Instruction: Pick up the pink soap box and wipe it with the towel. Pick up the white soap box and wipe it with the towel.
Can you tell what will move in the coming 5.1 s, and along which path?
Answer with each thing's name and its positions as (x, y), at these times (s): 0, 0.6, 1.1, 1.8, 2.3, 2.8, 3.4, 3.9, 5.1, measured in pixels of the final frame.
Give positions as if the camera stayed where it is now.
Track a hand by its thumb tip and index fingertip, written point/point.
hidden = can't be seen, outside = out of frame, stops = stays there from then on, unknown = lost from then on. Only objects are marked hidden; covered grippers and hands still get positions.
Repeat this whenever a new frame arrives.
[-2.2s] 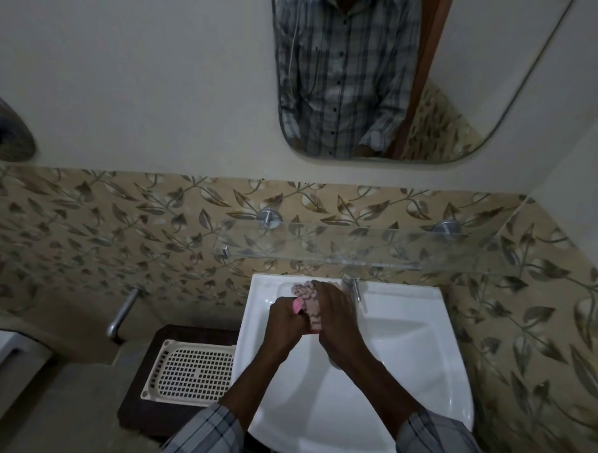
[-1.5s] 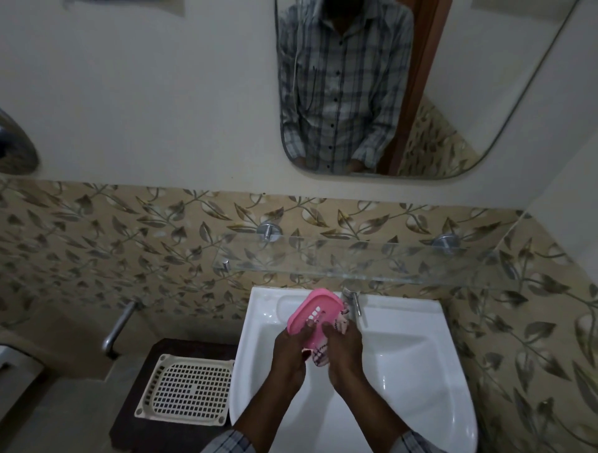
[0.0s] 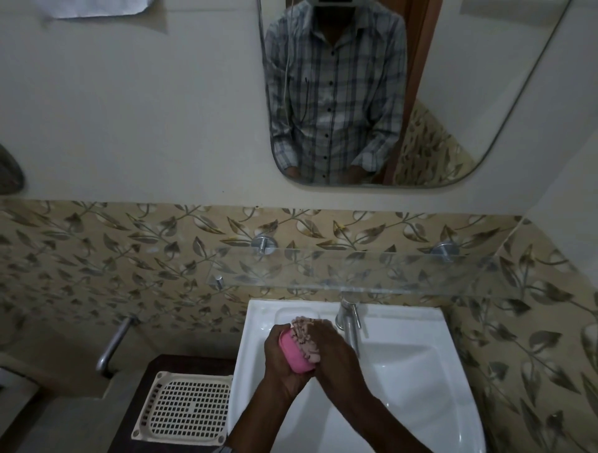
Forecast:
pink soap box base: (296, 349) (307, 332) (298, 346) (291, 335) (296, 330) (289, 326) (310, 343) (314, 346) (399, 330)
pink plaid towel: (306, 338) (287, 352) (293, 339) (309, 361) (314, 345) (320, 354) (350, 327) (343, 326) (301, 331)
left hand: (292, 327)/(315, 328) (282, 333)/(306, 334) (284, 329)/(311, 325) (280, 320)/(296, 316) (278, 320)/(297, 317) (285, 306)/(300, 306) (300, 322)/(326, 329) (312, 328)/(333, 329) (289, 320)/(304, 321)
right hand: (316, 348)/(307, 333) (319, 369)/(295, 331) (313, 348)/(303, 323) (319, 357)/(303, 351) (324, 364)/(303, 343) (325, 344)/(310, 337) (347, 323)/(345, 310) (334, 336)/(345, 312) (395, 337)/(403, 343)

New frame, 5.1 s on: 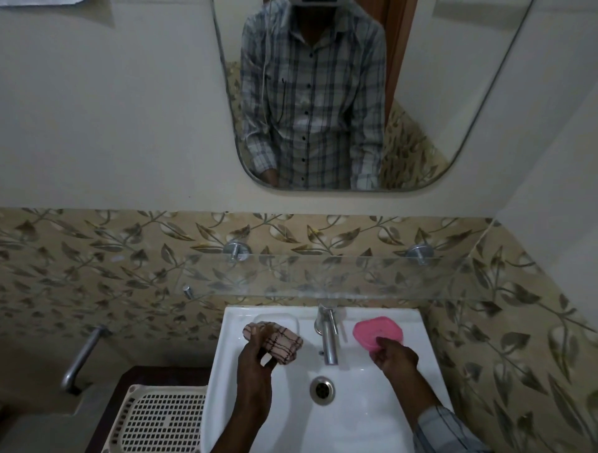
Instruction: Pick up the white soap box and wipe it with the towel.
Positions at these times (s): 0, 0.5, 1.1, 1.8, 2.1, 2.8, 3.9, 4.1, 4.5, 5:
white soap box lid with floral print: (278, 322) (278, 322) (278, 322) (278, 329) (284, 356) (315, 380) (277, 382) (278, 368) (292, 355) (296, 370)
pink plaid towel: (275, 341) (270, 349) (305, 360) (372, 388) (355, 384) (351, 366) (301, 382) (287, 396) (311, 356) (301, 388)
left hand: (262, 331)/(278, 330) (258, 339)/(273, 337) (290, 365)/(292, 345) (273, 355)/(265, 313) (283, 386)/(275, 333) (302, 404)/(320, 345) (288, 337)/(308, 359) (286, 328)/(298, 347) (295, 350)/(289, 312) (292, 347)/(315, 365)
right hand: (373, 341)/(382, 346) (364, 328)/(371, 347) (300, 365)/(300, 353) (363, 401)/(378, 386) (361, 375)/(363, 370) (348, 368)/(351, 351) (312, 390)/(299, 375) (286, 400)/(273, 375) (294, 344)/(293, 338) (296, 383)/(290, 384)

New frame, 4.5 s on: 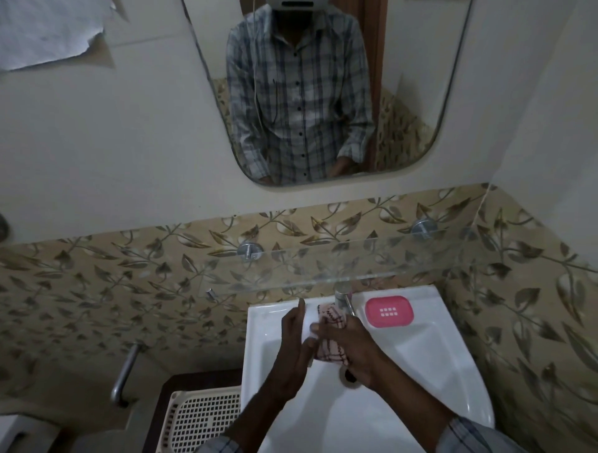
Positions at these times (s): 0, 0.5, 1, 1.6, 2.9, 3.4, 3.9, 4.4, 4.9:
white soap box lid with floral print: (309, 332) (316, 344) (311, 334) (303, 337) (310, 364) (319, 375) (317, 360) (306, 355) (301, 346)
pink plaid towel: (330, 334) (325, 365) (323, 351) (345, 316) (330, 346) (317, 336) (343, 324) (322, 332) (310, 323)
left hand: (315, 331)/(305, 299) (312, 330)/(336, 345) (296, 322)/(321, 331) (292, 323)/(314, 326) (322, 348)/(331, 344) (315, 344)/(322, 342) (314, 338)/(318, 334) (300, 332)/(301, 341) (300, 330)/(304, 341)
right hand: (313, 326)/(311, 321) (320, 362)/(315, 363) (326, 354)/(316, 344) (347, 313)/(340, 296) (329, 321)/(309, 302) (321, 356)/(310, 318) (330, 335)/(333, 309) (334, 341)/(317, 315) (308, 337)/(319, 312)

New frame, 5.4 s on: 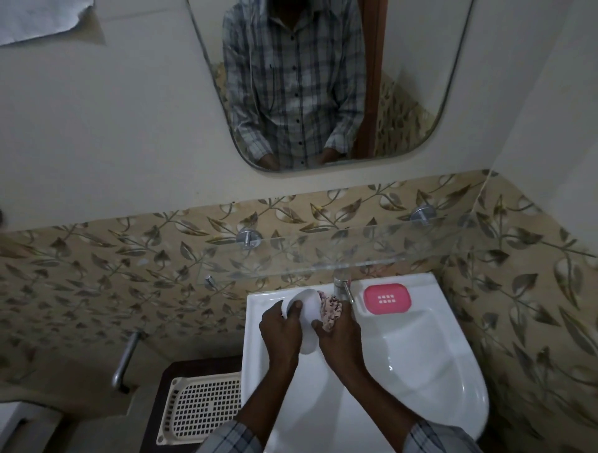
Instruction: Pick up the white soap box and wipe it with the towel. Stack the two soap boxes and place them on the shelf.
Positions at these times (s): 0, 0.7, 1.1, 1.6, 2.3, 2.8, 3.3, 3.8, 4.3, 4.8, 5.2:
white soap box lid with floral print: (305, 319) (311, 321) (305, 319) (310, 323) (304, 335) (299, 316) (269, 326) (285, 320) (372, 284) (377, 298) (388, 291)
pink plaid towel: (330, 311) (336, 313) (329, 319) (341, 314) (300, 307) (321, 344) (328, 336) (296, 296) (291, 302) stops
left hand: (295, 303)/(300, 310) (292, 306)/(303, 315) (290, 307)/(280, 296) (298, 316)/(282, 333) (294, 304)/(313, 303) (292, 294)/(284, 286) (259, 314)/(264, 308) (275, 310)/(284, 303) (299, 282)/(318, 282) (289, 319)/(307, 321) (327, 319)/(326, 314)
right hand: (314, 322)/(333, 301) (328, 310)/(344, 297) (327, 326)/(338, 310) (330, 330)/(347, 321) (289, 317)/(300, 287) (315, 315)/(309, 320) (325, 328)/(322, 324) (299, 285)/(298, 285) (373, 308)/(381, 271) (395, 315)/(375, 277) (381, 308)/(384, 273)

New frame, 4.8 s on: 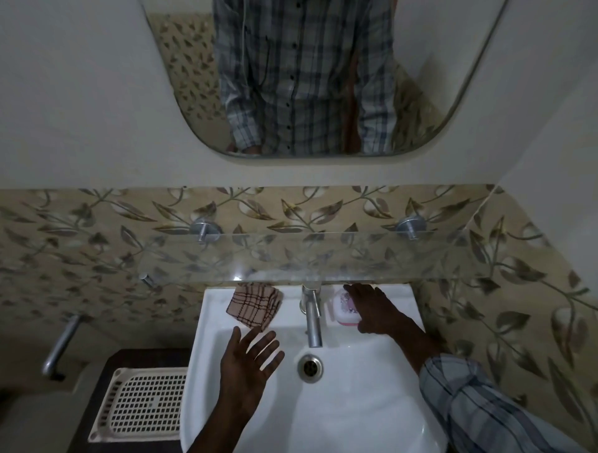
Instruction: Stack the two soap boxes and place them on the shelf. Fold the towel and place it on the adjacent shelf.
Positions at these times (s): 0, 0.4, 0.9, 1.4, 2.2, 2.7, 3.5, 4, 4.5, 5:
pink soap box base: (349, 319) (356, 319) (288, 341) (280, 341) (291, 360) (289, 321) (307, 261) stops
white soap box lid with floral print: (349, 305) (361, 302) (312, 315) (302, 319) (295, 327) (293, 288) (308, 239) stops
pink plaid towel: (254, 305) (254, 305) (254, 305) (254, 305) (254, 305) (254, 305) (254, 305) (254, 305) (256, 306) (268, 320)
left hand: (244, 328)/(265, 330) (286, 334)/(287, 326) (305, 322)/(296, 288) (294, 322)/(291, 296) (276, 327)/(283, 322) (272, 298)/(257, 283) (287, 229)/(271, 252) (230, 326)/(230, 335) (245, 316)/(234, 309) (264, 348)/(271, 324)
right hand: (364, 329)/(349, 284) (350, 325)/(359, 283) (292, 340)/(300, 298) (279, 341)/(287, 302) (311, 333)/(308, 343) (312, 291)/(325, 277) (329, 230)/(339, 250) (283, 319)/(274, 314) (273, 337)/(270, 320) (266, 309)/(260, 322)

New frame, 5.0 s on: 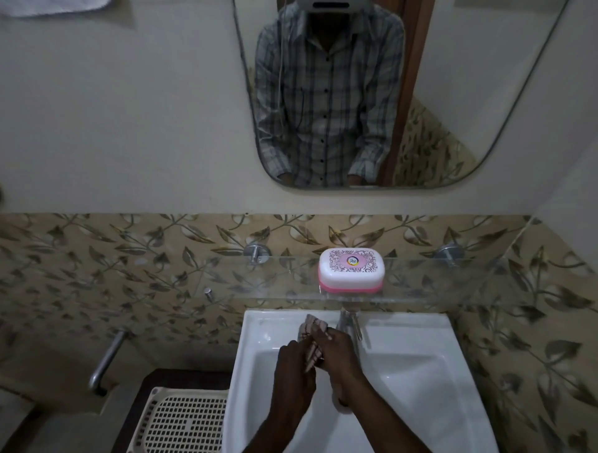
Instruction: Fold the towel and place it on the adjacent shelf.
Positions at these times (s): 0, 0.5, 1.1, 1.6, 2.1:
pink plaid towel: (312, 340) (297, 364) (308, 382) (261, 405) (138, 409)
left hand: (308, 367)/(314, 344) (273, 328)/(312, 333) (283, 360)/(289, 354) (223, 378)/(235, 381) (129, 414)/(140, 398)
right hand: (310, 329)/(305, 341) (296, 361)/(297, 338) (341, 356)/(337, 354) (310, 348)/(306, 353) (209, 397)/(213, 377)

